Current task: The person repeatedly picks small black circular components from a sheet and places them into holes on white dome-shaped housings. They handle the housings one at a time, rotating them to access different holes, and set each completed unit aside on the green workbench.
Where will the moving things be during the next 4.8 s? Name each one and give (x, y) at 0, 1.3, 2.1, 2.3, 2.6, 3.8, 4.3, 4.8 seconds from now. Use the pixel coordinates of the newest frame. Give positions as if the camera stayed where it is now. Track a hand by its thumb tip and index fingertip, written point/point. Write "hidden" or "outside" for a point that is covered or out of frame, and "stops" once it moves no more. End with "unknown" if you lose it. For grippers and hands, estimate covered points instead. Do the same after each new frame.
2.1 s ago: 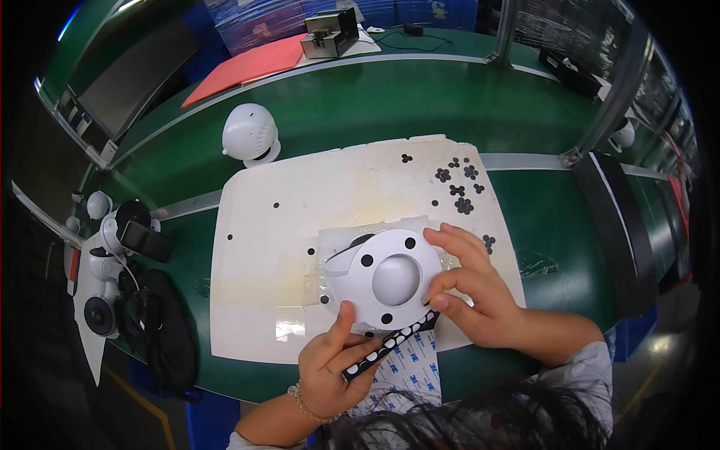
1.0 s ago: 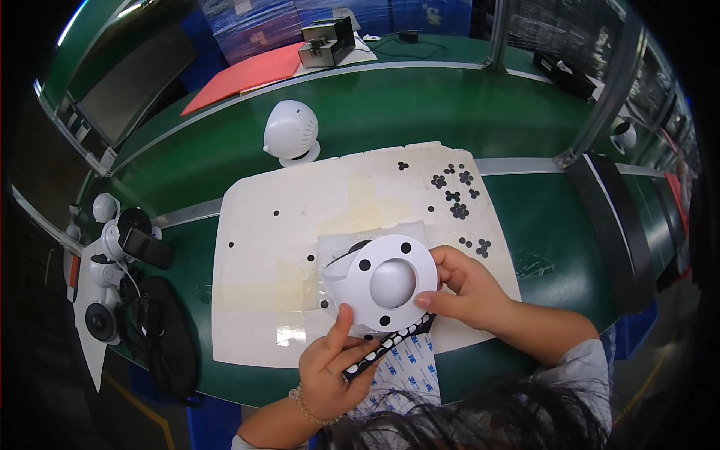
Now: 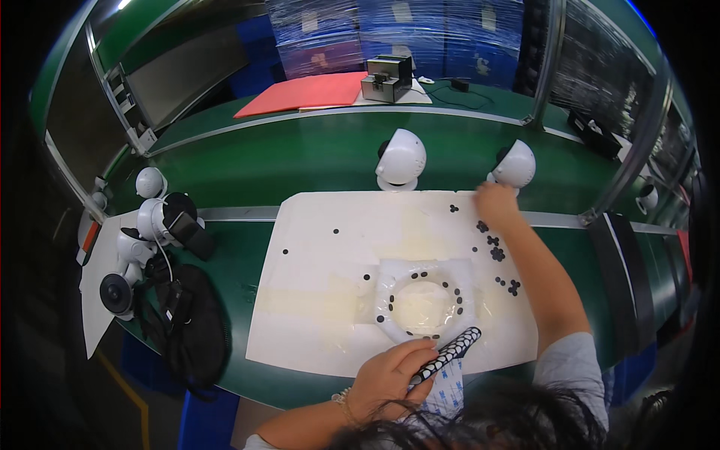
white dome-shaped camera housing: (514, 165) (599, 187) stops
white dome-shaped camera housing: (401, 160) (401, 160) (401, 160) (401, 160) (401, 160) (447, 298) (438, 303) (434, 301)
sheet of black adhesive dots: (444, 362) (440, 367) (430, 371) (429, 373) (438, 373) (449, 369) stops
left hand: (430, 376)/(433, 352) (425, 373)/(421, 359) (421, 375)/(413, 362) (423, 374)/(415, 361) (427, 381)/(416, 366) (432, 385)/(418, 375) (433, 386)/(420, 373) (427, 384)/(425, 369)
right hand: (479, 201)/(483, 197) (462, 354)/(465, 333) (451, 387)/(442, 380) (445, 376)/(438, 363) (463, 373)/(466, 363) (472, 286)/(476, 246) (447, 294)/(442, 251) (451, 315)/(444, 300)

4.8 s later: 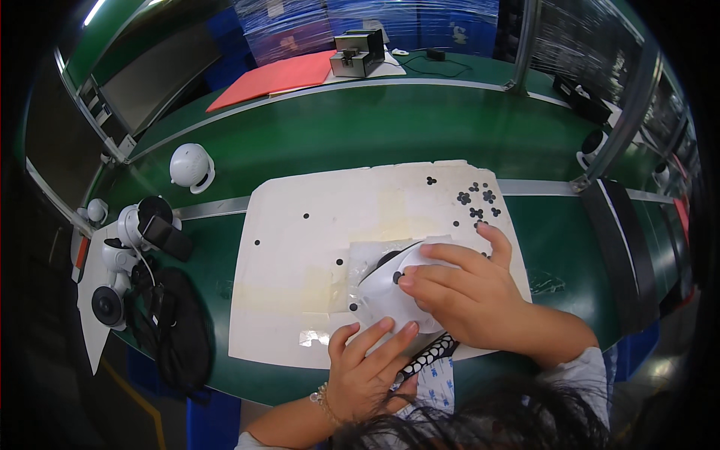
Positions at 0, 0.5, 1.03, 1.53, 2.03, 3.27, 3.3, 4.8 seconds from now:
white dome-shaped camera housing: (398, 290) (408, 290) (409, 290) (412, 290) (420, 289) (431, 286) (429, 286) (585, 144)
white dome-shaped camera housing: (191, 168) (191, 168) (191, 168) (191, 168) (191, 168) (191, 168) (191, 168) (365, 171)
left hand: (408, 375)/(404, 359) (411, 366)/(401, 354) (411, 364)/(399, 355) (410, 362)/(400, 352) (409, 360)/(394, 357) (409, 362)/(394, 356) (409, 362)/(395, 356) (413, 371)/(433, 353)
right hand: (426, 302)/(413, 287) (435, 325)/(438, 320) (435, 325)/(438, 319) (436, 355)/(433, 334) (461, 334)/(459, 327) (459, 297)/(446, 275) (456, 296)/(441, 277) (400, 144)/(400, 146)

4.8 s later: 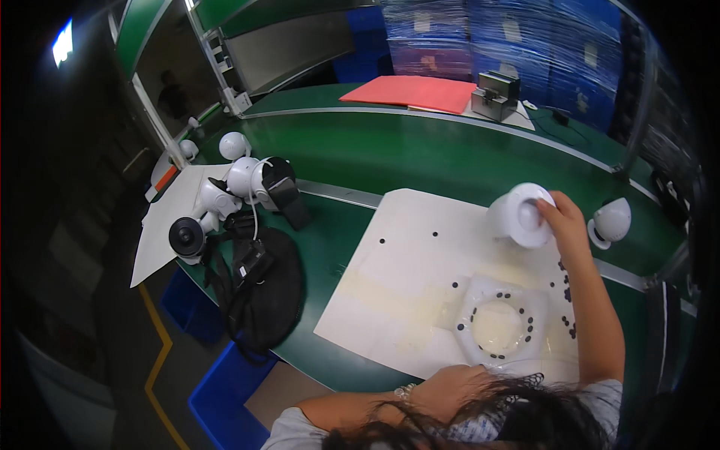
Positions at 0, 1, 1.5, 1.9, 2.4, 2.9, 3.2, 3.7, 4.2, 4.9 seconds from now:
white dome-shaped camera housing: (521, 216) (528, 320) (528, 320) (528, 320) (528, 320) (527, 324) (527, 323) (528, 322) (519, 325) (521, 321)
sheet of black adhesive dots: hidden (504, 379) (507, 374) (492, 370) (504, 379) (500, 381) stops
left hand: (478, 398)/(503, 387) (474, 382)/(485, 366) (466, 374)/(473, 364) (464, 368)/(464, 360) (472, 381)/(484, 367) (464, 388)/(487, 370) (460, 390)/(486, 371) (461, 391)/(486, 371) (469, 395)/(492, 369) (465, 387)/(490, 371)
right hand: (540, 201)/(537, 202) (526, 384)/(537, 355) (551, 377)/(559, 362) (558, 380)/(576, 359) (519, 407)/(516, 413) (557, 301)/(576, 249) (553, 307)/(575, 255) (553, 310)/(568, 276) (529, 317)/(552, 267) (534, 346)/(535, 330)

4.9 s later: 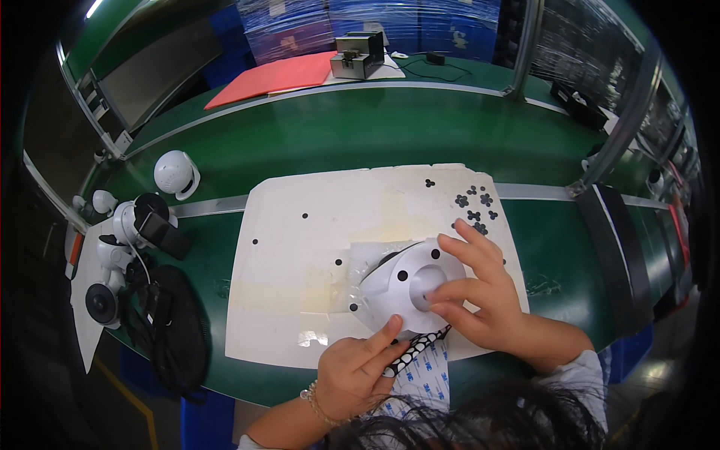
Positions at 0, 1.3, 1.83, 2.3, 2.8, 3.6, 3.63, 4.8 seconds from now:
white dome-shaped camera housing: (408, 287) (419, 287) (431, 283) (433, 283) (433, 275) (590, 148) stops
white dome-shaped camera housing: (177, 174) (177, 174) (177, 174) (177, 174) (177, 174) (177, 174) (177, 174) (415, 281)
sheet of black adhesive dots: (419, 355) (416, 353) (421, 351) (421, 351) (426, 354) (444, 348) (445, 346) (425, 359)
left hand: (387, 367)/(402, 346) (386, 361)/(398, 343) (387, 360)/(397, 340) (385, 362)/(393, 341) (395, 369)/(403, 346) (405, 388)/(424, 360) (406, 387)/(424, 360) (401, 375)/(407, 350)
right hand: (437, 309)/(430, 292) (435, 359)/(437, 352) (460, 303)/(459, 296) (463, 308)/(462, 295) (463, 266)/(446, 263) (349, 196)/(346, 184) (330, 199)/(328, 187) (458, 251)/(440, 258)

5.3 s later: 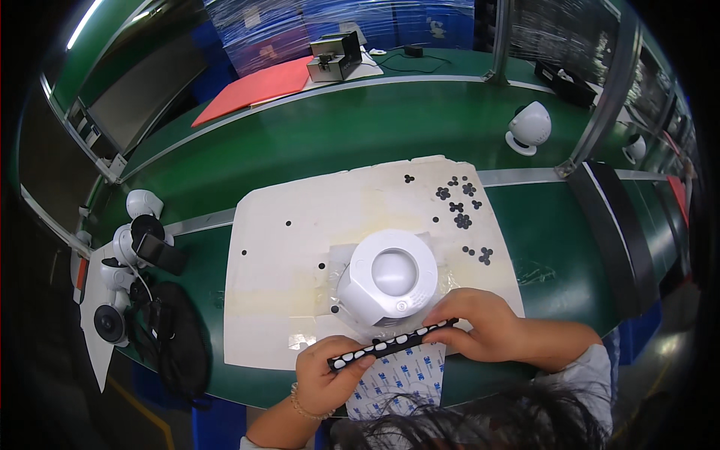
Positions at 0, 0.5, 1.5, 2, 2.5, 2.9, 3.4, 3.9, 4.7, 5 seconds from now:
white dome-shaped camera housing: (387, 278) (387, 278) (387, 278) (387, 284) (378, 283) (372, 293) (375, 288) (384, 288) stops
sheet of black adhesive dots: (394, 351) (391, 346) (414, 346) (408, 350) (407, 348) (404, 350) (401, 352) (404, 353) (404, 351) (398, 355)
left hand: (368, 358)/(360, 348) (362, 354)/(350, 346) (376, 358)/(383, 341) (369, 364)/(381, 350) (370, 364)/(381, 349) (374, 367)/(384, 348) (373, 369)/(383, 346) (371, 364)/(380, 346) (380, 357)/(381, 348) (384, 358)/(380, 351)
right hand: (430, 350)/(426, 318) (452, 346)/(449, 333) (440, 291)/(451, 228) (408, 255)/(400, 190) (409, 261)/(401, 216) (385, 281)/(371, 232) (399, 314)/(379, 289) (417, 318)/(416, 313) (424, 333)/(420, 313) (420, 349)/(412, 336)

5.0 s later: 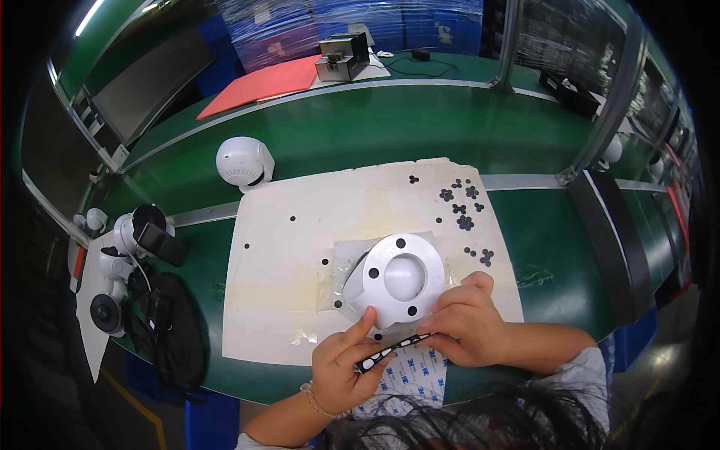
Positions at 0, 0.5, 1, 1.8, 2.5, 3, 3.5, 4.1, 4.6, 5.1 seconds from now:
white dome-shaped camera housing: (393, 281) (395, 280) (395, 278) (428, 197) (493, 123) stops
white dome-shaped camera housing: (244, 163) (244, 163) (244, 163) (244, 163) (244, 163) (377, 135) (390, 277) stops
sheet of black adhesive dots: (399, 352) (414, 345) (413, 345) (409, 352) (422, 350) (417, 350) (398, 342) (392, 348) stops
left hand: (384, 355)/(381, 347) (383, 353)/(379, 346) (382, 356)/(379, 348) (383, 363)/(379, 352) (379, 381)/(395, 352) (391, 372)/(400, 348) (374, 350)/(365, 336) (369, 352)/(357, 348) (364, 347)/(352, 346) (372, 351)/(357, 346)
right hand: (421, 347)/(415, 333) (445, 294)/(445, 289) (442, 286)/(439, 281) (471, 190)/(458, 192) (342, 200)/(341, 184) (389, 134)/(395, 129) (433, 259)/(429, 248) (433, 337)/(427, 325) (445, 333)/(440, 322) (412, 359)/(413, 348)

